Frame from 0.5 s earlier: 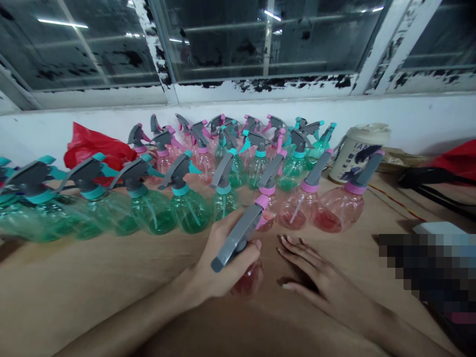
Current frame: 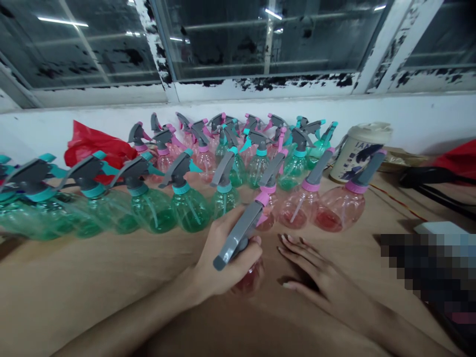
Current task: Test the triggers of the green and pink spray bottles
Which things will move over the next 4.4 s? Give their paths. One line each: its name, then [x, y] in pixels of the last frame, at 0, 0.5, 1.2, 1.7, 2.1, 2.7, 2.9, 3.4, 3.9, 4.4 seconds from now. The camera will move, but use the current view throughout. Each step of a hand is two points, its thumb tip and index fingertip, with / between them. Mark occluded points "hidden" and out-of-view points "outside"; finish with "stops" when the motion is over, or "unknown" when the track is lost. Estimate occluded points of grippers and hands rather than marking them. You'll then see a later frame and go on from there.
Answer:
pink spray bottle with grey trigger: hidden hidden [245, 259] [247, 261] [262, 274] [345, 352] [341, 333] outside [443, 207] [424, 202]
right hand: [287, 283]/[278, 251] [288, 283]/[278, 249] [289, 283]/[279, 251] [287, 284]/[279, 250] [289, 292]/[281, 251] [299, 351]/[291, 263] [293, 351]/[290, 275] [390, 282]/[385, 236] [395, 205]/[397, 188] [385, 206]/[380, 185]

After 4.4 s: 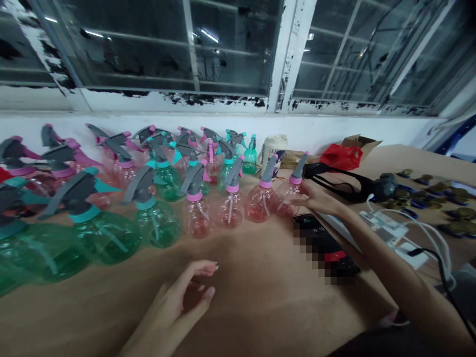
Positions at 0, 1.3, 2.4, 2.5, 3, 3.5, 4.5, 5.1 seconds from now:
green spray bottle with grey trigger: outside outside hidden hidden [130, 318] [141, 314] [138, 304] [142, 302]
left hand: [210, 286]/[216, 271] outside unknown

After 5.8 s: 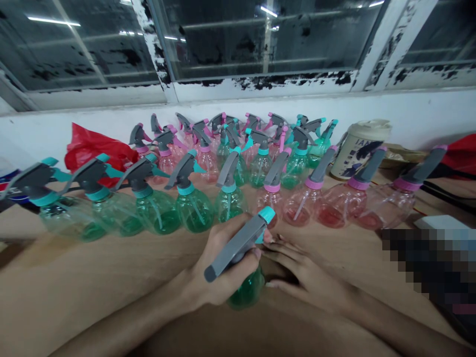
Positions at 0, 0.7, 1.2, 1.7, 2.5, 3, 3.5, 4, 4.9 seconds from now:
left hand: [258, 249]/[271, 244] [261, 246]/[268, 241] [263, 247]/[266, 247] [257, 250]/[267, 246] [262, 246]/[267, 244] [261, 246]/[267, 243] [256, 251]/[264, 246] [257, 249]/[262, 247] [271, 252]/[278, 222]

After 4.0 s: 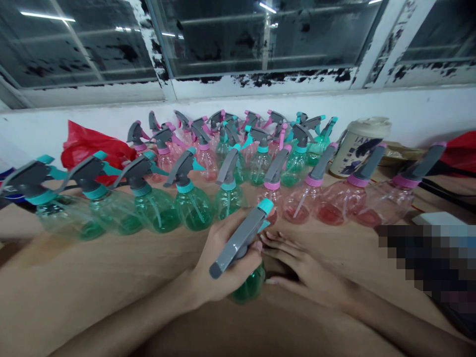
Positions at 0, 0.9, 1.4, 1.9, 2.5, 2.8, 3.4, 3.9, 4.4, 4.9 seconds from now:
green spray bottle with grey trigger: [245, 270] [246, 269] [246, 270] [245, 270] [222, 278] [107, 304] outside [32, 228] [33, 216] [33, 216]
green spray bottle with grey trigger: [64, 212] [64, 212] [64, 212] [64, 212] [64, 212] [64, 212] [64, 212] [64, 212] [64, 212] [64, 228]
left hand: [257, 246]/[262, 244] [271, 248]/[278, 219] [270, 252]/[276, 215] [265, 260]/[262, 221] [234, 301]/[224, 259] [98, 344]/[97, 296] outside [15, 235]/[34, 209] outside [65, 222]/[55, 219]
right hand: [271, 284]/[259, 247] [271, 284]/[259, 248] [271, 283]/[259, 249] [270, 284]/[258, 248] [268, 286]/[257, 252] [226, 303]/[219, 260] [83, 289]/[98, 269] [75, 281]/[90, 261] [108, 305]/[113, 283] [134, 338]/[128, 317]

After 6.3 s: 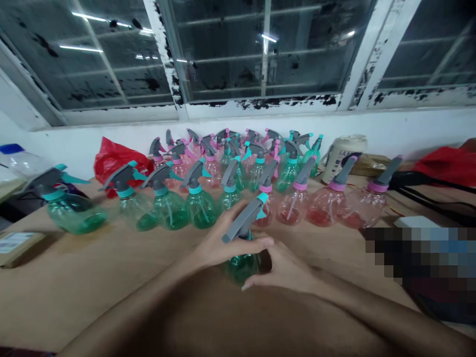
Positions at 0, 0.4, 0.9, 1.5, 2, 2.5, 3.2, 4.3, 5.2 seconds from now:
green spray bottle with grey trigger: [242, 256] [243, 247] [245, 243] stops
left hand: [269, 241]/[266, 205] [254, 224]/[266, 214] [255, 225]/[258, 226] [251, 224]/[259, 223] [254, 223]/[259, 221] [255, 225]/[261, 220] [255, 223]/[262, 216] [253, 224]/[257, 221] [251, 222]/[254, 224]
right hand: [245, 286]/[244, 241] [252, 289]/[249, 235] [254, 282]/[253, 241] [256, 280]/[255, 243] stops

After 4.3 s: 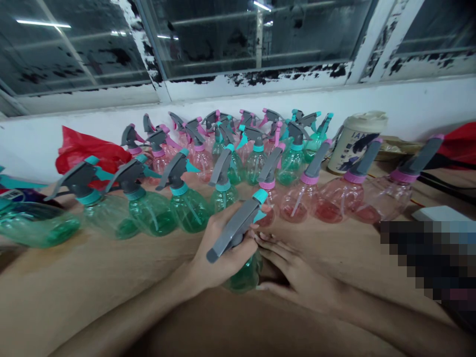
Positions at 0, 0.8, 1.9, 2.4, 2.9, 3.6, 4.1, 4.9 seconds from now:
green spray bottle with grey trigger: [242, 260] [241, 261] [242, 259] [241, 258] [242, 260] [218, 288] [45, 329] [56, 241]
left hand: [253, 235]/[259, 230] [250, 233]/[254, 236] [254, 232]/[258, 231] [259, 230]/[266, 214] [269, 245]/[266, 209] [221, 281]/[216, 261] [22, 322]/[37, 302] [41, 227]/[46, 219]

